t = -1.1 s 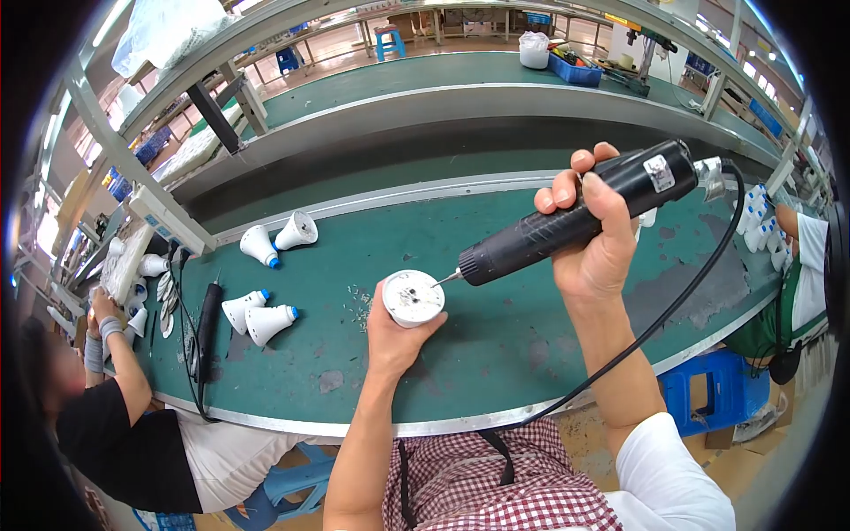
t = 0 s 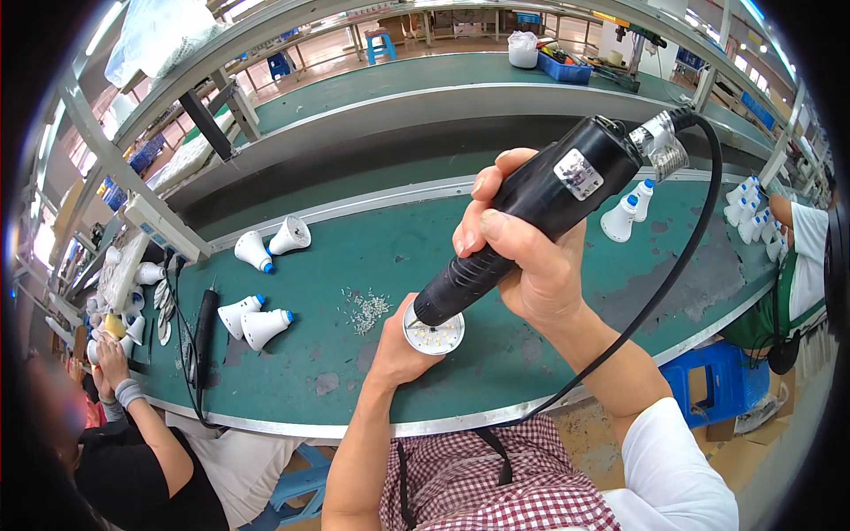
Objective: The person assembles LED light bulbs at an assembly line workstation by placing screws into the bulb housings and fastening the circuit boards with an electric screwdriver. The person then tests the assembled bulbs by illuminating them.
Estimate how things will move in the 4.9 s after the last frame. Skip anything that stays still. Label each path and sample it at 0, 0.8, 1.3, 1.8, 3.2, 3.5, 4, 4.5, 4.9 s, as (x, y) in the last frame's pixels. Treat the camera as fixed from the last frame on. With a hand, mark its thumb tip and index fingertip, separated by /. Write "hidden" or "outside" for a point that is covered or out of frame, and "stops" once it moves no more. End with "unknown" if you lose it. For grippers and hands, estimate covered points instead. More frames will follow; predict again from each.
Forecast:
black electric screwdriver: (534, 210) (442, 190) (428, 191) (529, 241) (494, 252) stops
white LED bulb with blue base: (434, 331) (441, 338) (444, 340) (438, 314) (428, 316) (412, 303) (405, 302) (424, 300) (423, 293)
left hand: (452, 342)/(439, 306) (459, 372)/(454, 324) (461, 373)/(457, 330) (459, 343)/(434, 293) (441, 336)/(424, 288) (432, 334)/(416, 287) (407, 339)/(409, 284) (422, 331)/(414, 283) (420, 315)/(405, 278)
right hand: (489, 224)/(495, 157) (376, 251)/(389, 194) (372, 249)/(377, 198) (535, 184)/(534, 194) (423, 289)/(430, 292) (421, 290)/(421, 268) (411, 334)/(405, 272) (423, 327)/(418, 258) (438, 315)/(438, 243)

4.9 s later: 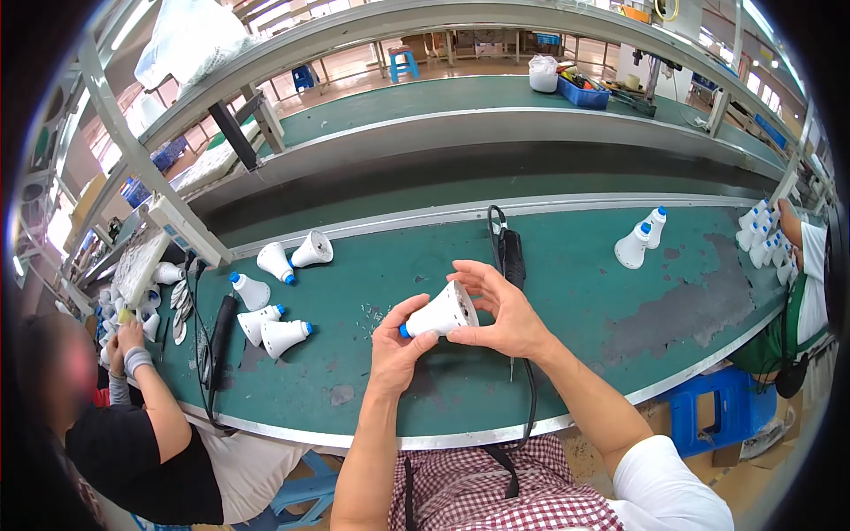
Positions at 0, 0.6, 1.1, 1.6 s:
black electric screwdriver: (513, 275) (505, 294) (540, 276) (552, 279)
white LED bulb with blue base: (442, 313) (402, 291) (408, 292) (422, 291)
left hand: (439, 334)/(426, 298) (381, 306)/(397, 295) (383, 307)/(400, 293) (403, 308)/(411, 295)
right hand: (456, 335)/(459, 266) (491, 285)/(522, 260) (540, 246)/(522, 243) (567, 242)/(532, 242)

